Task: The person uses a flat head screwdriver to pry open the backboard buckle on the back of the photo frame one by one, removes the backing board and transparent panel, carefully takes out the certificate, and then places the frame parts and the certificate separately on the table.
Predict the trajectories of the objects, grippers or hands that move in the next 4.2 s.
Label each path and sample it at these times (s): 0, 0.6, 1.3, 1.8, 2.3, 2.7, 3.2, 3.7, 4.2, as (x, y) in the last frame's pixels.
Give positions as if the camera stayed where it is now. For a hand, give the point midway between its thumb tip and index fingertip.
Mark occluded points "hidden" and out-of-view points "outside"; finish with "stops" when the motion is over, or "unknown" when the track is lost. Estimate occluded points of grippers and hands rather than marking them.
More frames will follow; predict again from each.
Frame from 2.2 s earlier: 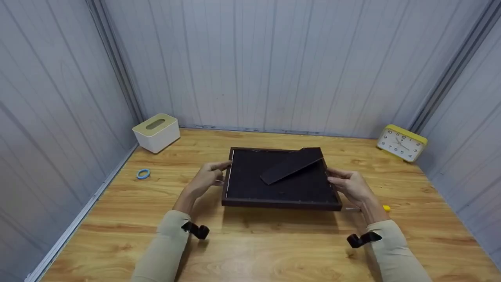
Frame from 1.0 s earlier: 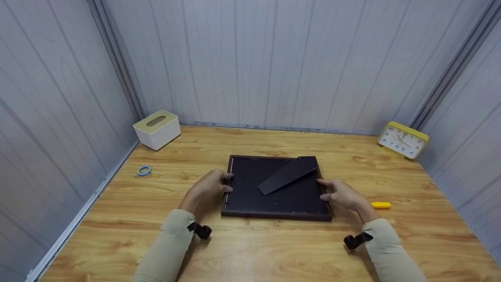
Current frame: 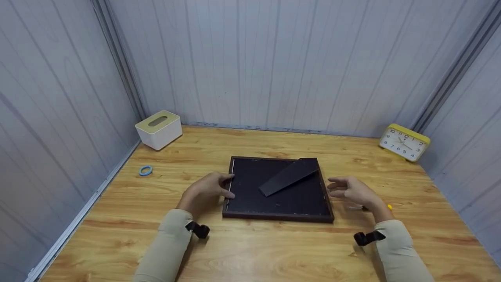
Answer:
yellow-handled flat head screwdriver: (373, 208) (373, 208) (368, 193) (330, 184) (281, 196) (257, 201) (252, 202) (253, 200) (245, 193)
right hand: (326, 185) (364, 198) (365, 195) (327, 184) (279, 196) (254, 201) (250, 201) (251, 201) (240, 195)

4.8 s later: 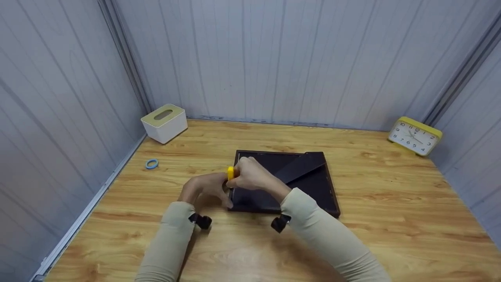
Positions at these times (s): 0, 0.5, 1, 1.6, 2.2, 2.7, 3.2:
black photo frame: (283, 182) (283, 181) (283, 181) (280, 183) (281, 184) (285, 194) (288, 193)
yellow-handled flat head screwdriver: (231, 177) (266, 191) (329, 177) (346, 173) (339, 178) (334, 173) (324, 182)
left hand: (233, 196) (235, 186) (232, 182) (233, 189) (233, 171) (240, 181) (251, 192)
right hand: (229, 185) (266, 191) (319, 181) (335, 175) (330, 187) (329, 177) (319, 191)

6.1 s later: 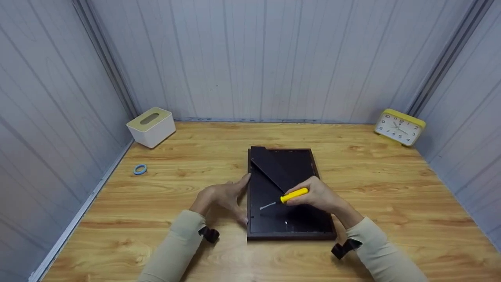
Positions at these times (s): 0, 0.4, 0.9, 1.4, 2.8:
yellow-handled flat head screwdriver: (285, 198) (279, 206) (278, 207) (273, 206) (274, 164)
right hand: (284, 198) (279, 205) (276, 208) (269, 208) (270, 164)

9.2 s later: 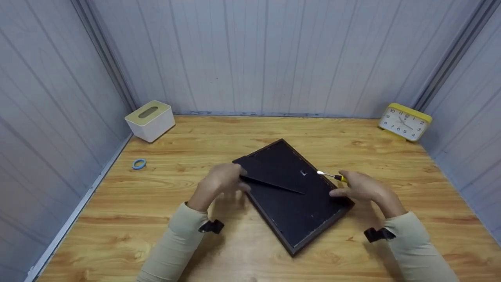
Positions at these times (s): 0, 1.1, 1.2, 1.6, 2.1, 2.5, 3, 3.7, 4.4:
black photo frame: (292, 192) (298, 191) (299, 191) stops
yellow-handled flat head screwdriver: (336, 177) (342, 169) (342, 168) (344, 167) (345, 166) (342, 159) (325, 151) (282, 160) (277, 162)
left hand: (248, 180) (248, 180) (249, 182) (253, 189) (255, 192) stops
right hand: (331, 181) (339, 175) (339, 175) (340, 174) (339, 173) (342, 162) (321, 149) (280, 160) (275, 162)

